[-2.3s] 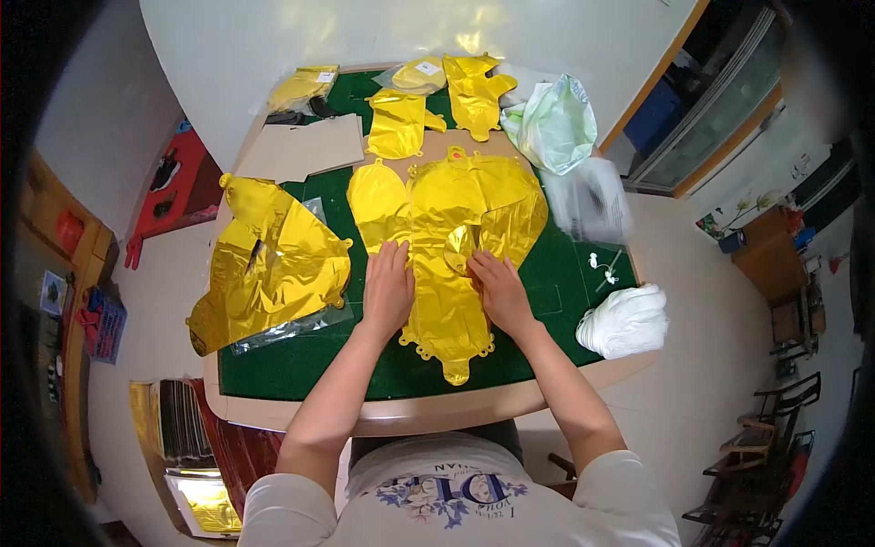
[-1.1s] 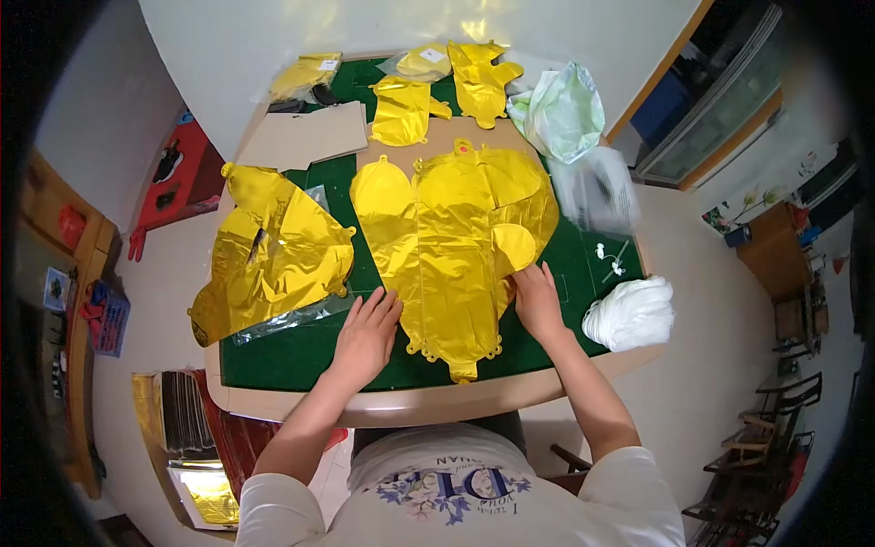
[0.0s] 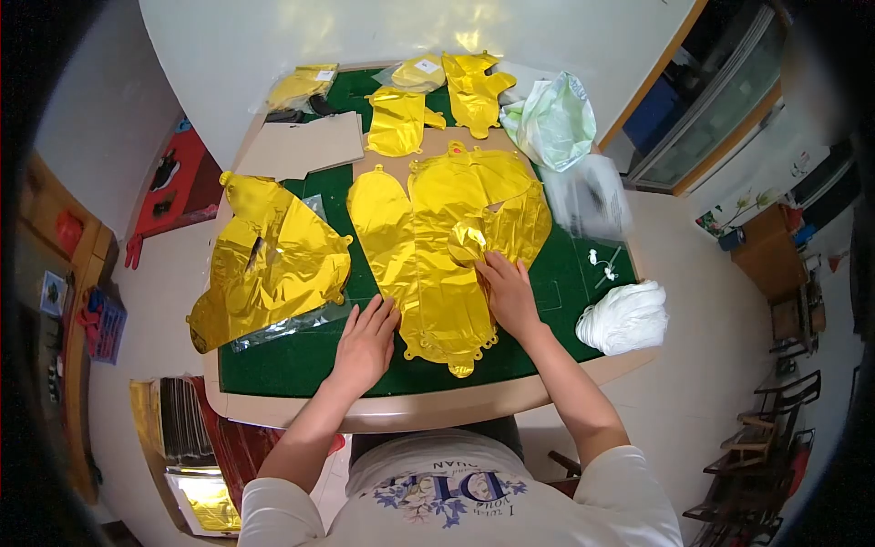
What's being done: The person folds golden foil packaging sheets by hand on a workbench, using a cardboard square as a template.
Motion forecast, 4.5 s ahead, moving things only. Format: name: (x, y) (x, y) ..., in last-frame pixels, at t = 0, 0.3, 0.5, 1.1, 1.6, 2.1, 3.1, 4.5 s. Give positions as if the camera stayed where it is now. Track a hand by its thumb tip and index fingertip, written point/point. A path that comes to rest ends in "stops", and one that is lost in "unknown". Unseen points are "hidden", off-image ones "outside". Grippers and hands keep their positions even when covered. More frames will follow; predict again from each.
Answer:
left hand: (388, 339)/(396, 313) (387, 328)/(394, 301) (401, 277)/(404, 251) (407, 270)/(407, 244) (458, 281)/(465, 253) (461, 275)/(465, 252) (462, 264)/(471, 243) (464, 267)/(470, 244)
right hand: (488, 280)/(481, 263) (489, 287)/(480, 269) (489, 288)/(479, 268) (488, 289)/(481, 270) (494, 267)/(489, 245) (485, 270)/(479, 249) (508, 364)/(486, 352) (511, 174)/(514, 171)

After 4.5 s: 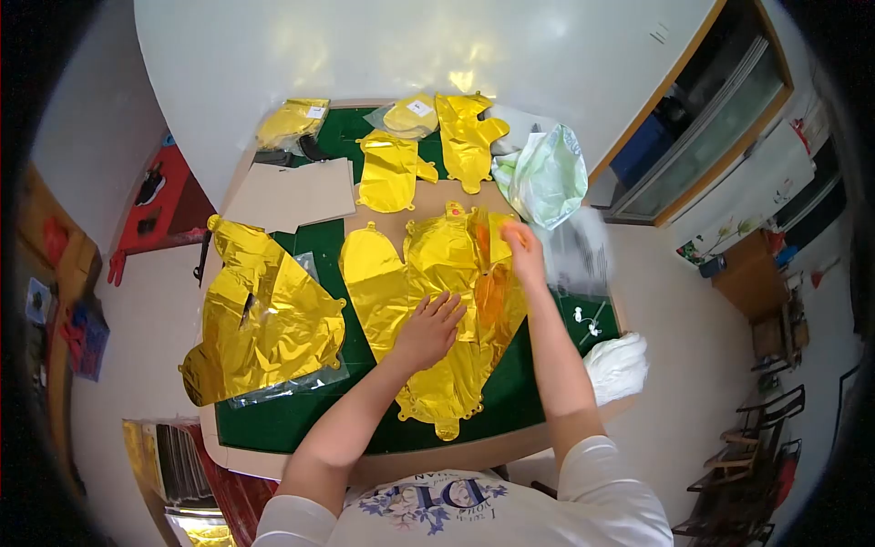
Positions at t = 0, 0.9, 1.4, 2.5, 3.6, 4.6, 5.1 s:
right hand: (502, 236)/(505, 231) (467, 251)/(476, 223) (456, 245)/(465, 222) (475, 257)/(474, 239) (476, 251)/(474, 241) (459, 236)/(457, 223) (456, 228)/(457, 212)

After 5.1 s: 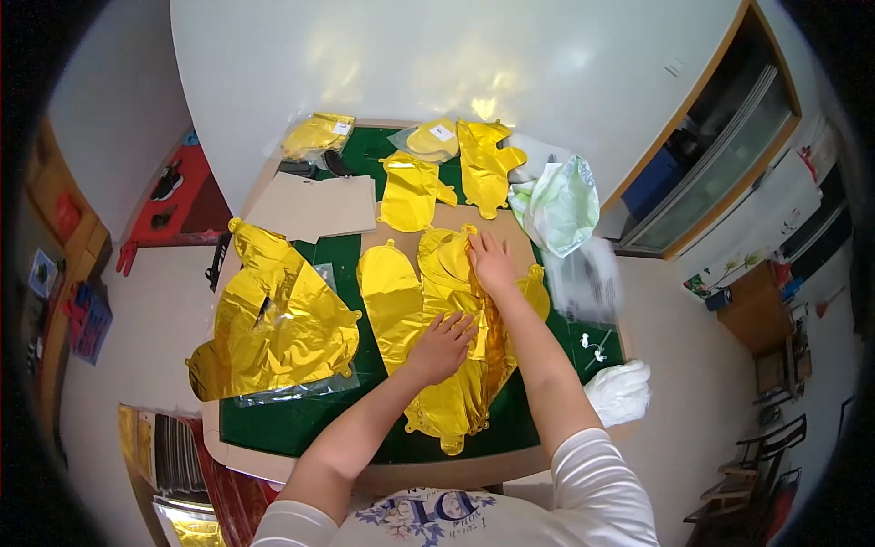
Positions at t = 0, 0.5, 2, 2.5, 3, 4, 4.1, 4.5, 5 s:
right hand: (472, 251)/(474, 235) (535, 318)/(553, 315) (500, 324)/(506, 302) (475, 351)/(471, 332) (482, 332)/(481, 310) (480, 333)/(480, 312) (476, 340)/(480, 311) (485, 372)/(483, 320) (494, 388)/(494, 338)

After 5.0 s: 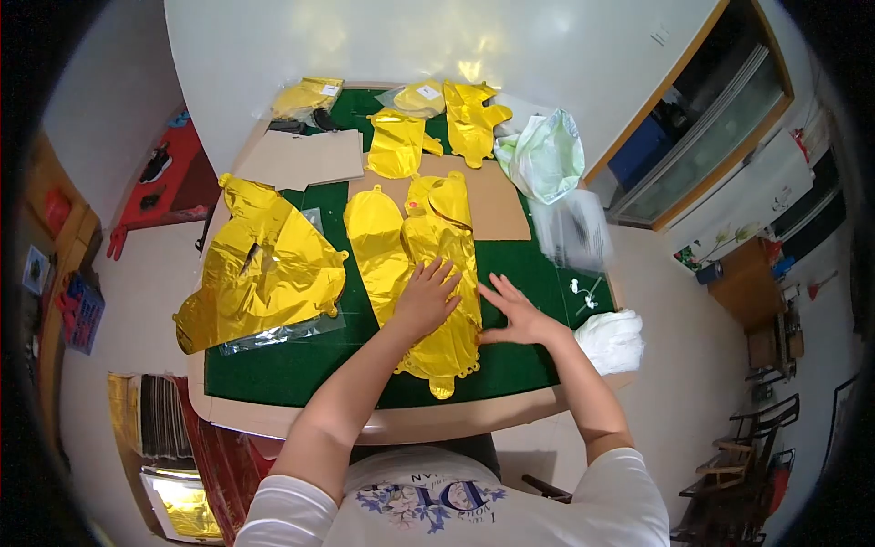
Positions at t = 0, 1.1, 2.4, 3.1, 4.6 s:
left hand: (458, 298)/(457, 273) (426, 219)/(405, 220) (428, 232)/(421, 222) (438, 230)/(430, 224) (436, 251)/(431, 224)
right hand: (483, 328)/(482, 276) (449, 249)/(447, 229) stops

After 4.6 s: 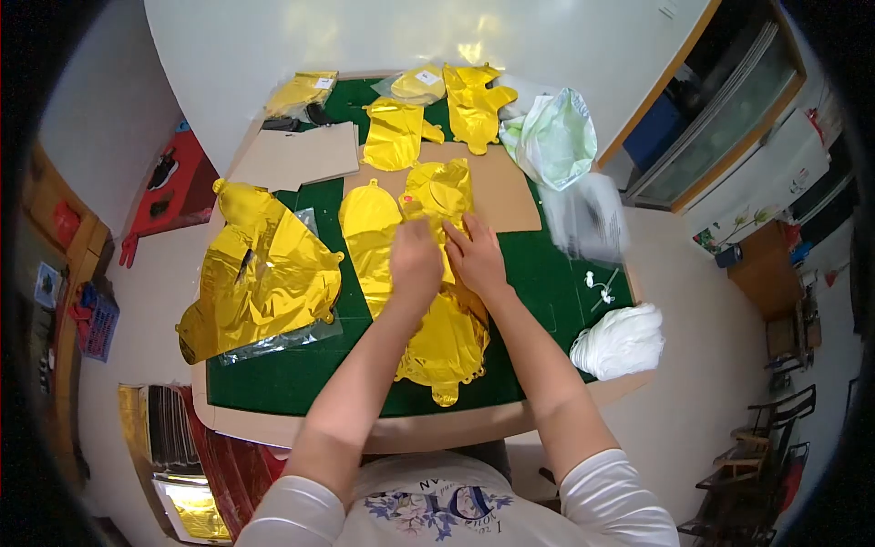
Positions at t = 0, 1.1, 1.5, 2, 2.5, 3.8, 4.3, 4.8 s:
left hand: (435, 248)/(429, 219) (435, 275)/(424, 269) (429, 240)/(411, 226) (423, 222)/(404, 220) (423, 230)/(402, 228) (434, 250)/(436, 226) (423, 273)/(415, 229) (357, 243)/(329, 219)

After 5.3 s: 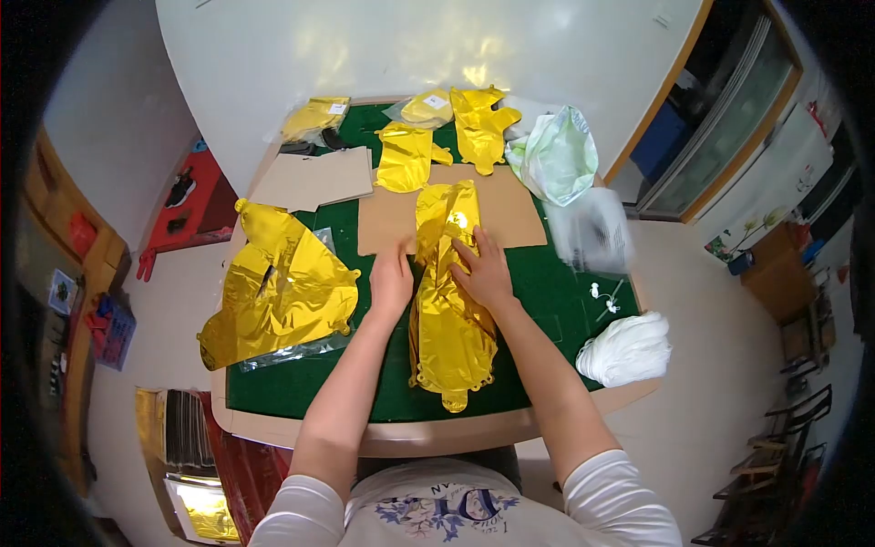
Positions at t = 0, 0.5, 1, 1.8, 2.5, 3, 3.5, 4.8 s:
left hand: (405, 257)/(401, 235) (399, 281)/(400, 255) (429, 297)/(428, 269) (442, 292)/(438, 266) (430, 303)/(418, 285) (425, 384)/(419, 380) (420, 364)/(424, 337) (437, 273)/(436, 246)

